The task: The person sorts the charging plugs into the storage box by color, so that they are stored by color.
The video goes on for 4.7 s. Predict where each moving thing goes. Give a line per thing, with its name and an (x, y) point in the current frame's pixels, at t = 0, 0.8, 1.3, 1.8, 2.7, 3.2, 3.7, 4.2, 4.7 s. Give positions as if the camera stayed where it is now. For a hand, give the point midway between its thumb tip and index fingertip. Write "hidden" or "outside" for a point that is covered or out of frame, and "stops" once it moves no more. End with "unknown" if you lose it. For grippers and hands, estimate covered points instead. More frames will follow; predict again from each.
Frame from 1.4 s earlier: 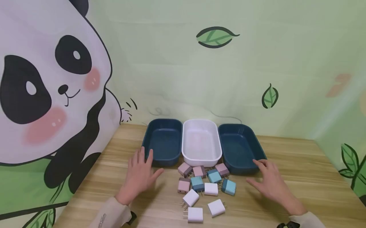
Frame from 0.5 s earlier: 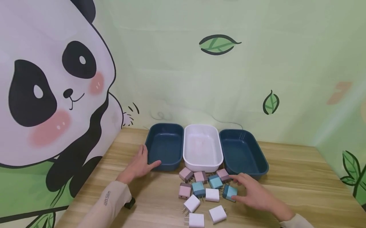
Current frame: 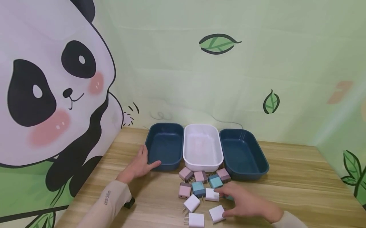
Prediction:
white charging plug: (217, 214) (217, 214) (218, 214) (216, 206) (208, 181) (197, 167) (189, 156) (182, 151) (179, 147)
right hand: (213, 196) (209, 207) (211, 207) (210, 201) (202, 177) (192, 163) (185, 154) (179, 149) (176, 145)

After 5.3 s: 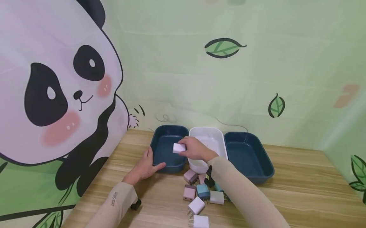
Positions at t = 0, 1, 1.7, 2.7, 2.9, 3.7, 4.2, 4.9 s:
right hand: (177, 146) (179, 145) (179, 143) (194, 148) (198, 155) (212, 189) (211, 192) (210, 192)

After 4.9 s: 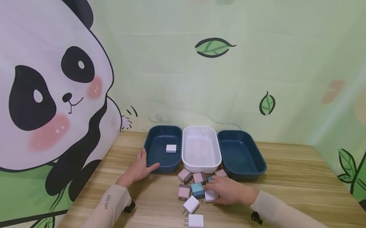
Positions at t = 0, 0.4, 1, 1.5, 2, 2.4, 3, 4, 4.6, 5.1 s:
white charging plug: (211, 195) (211, 194) (209, 186) (202, 180) (199, 179) (195, 176) (184, 167) (175, 159) (172, 152) (172, 151)
right hand: (204, 190) (205, 188) (203, 181) (197, 176) (194, 175) (189, 172) (180, 163) (172, 155) (170, 149) (171, 148)

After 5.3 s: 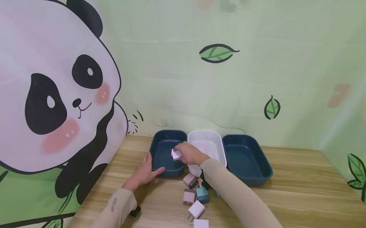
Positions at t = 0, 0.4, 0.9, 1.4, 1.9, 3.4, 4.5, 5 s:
white charging plug: (201, 224) (201, 224) (201, 224) (201, 224) (201, 224) (201, 222) (198, 203) (197, 189)
right hand: (175, 152) (177, 148) (192, 152) (198, 174) (198, 210) (199, 212) (197, 196) (196, 184)

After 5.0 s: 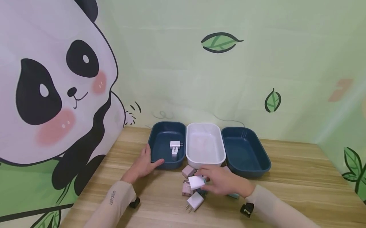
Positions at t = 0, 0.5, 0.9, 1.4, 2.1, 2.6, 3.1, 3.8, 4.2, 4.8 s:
white charging plug: (196, 182) (191, 163) (184, 155) (176, 146) (169, 144) (166, 145) (163, 149) stops
right hand: (195, 177) (189, 160) (183, 152) (176, 144) (169, 142) (166, 141) (172, 138) (188, 158) (190, 178) (191, 192)

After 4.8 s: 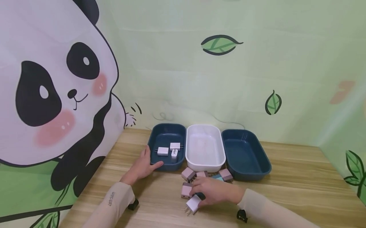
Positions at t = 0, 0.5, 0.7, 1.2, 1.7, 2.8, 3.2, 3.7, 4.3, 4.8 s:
white charging plug: (194, 203) (194, 203) (194, 204) (194, 202) (192, 191) (186, 165) (180, 156) (175, 153) (173, 153) (170, 155)
right hand: (190, 195) (190, 197) (190, 198) (189, 197) (188, 186) (182, 161) (177, 153) (172, 150) (170, 150) (168, 152)

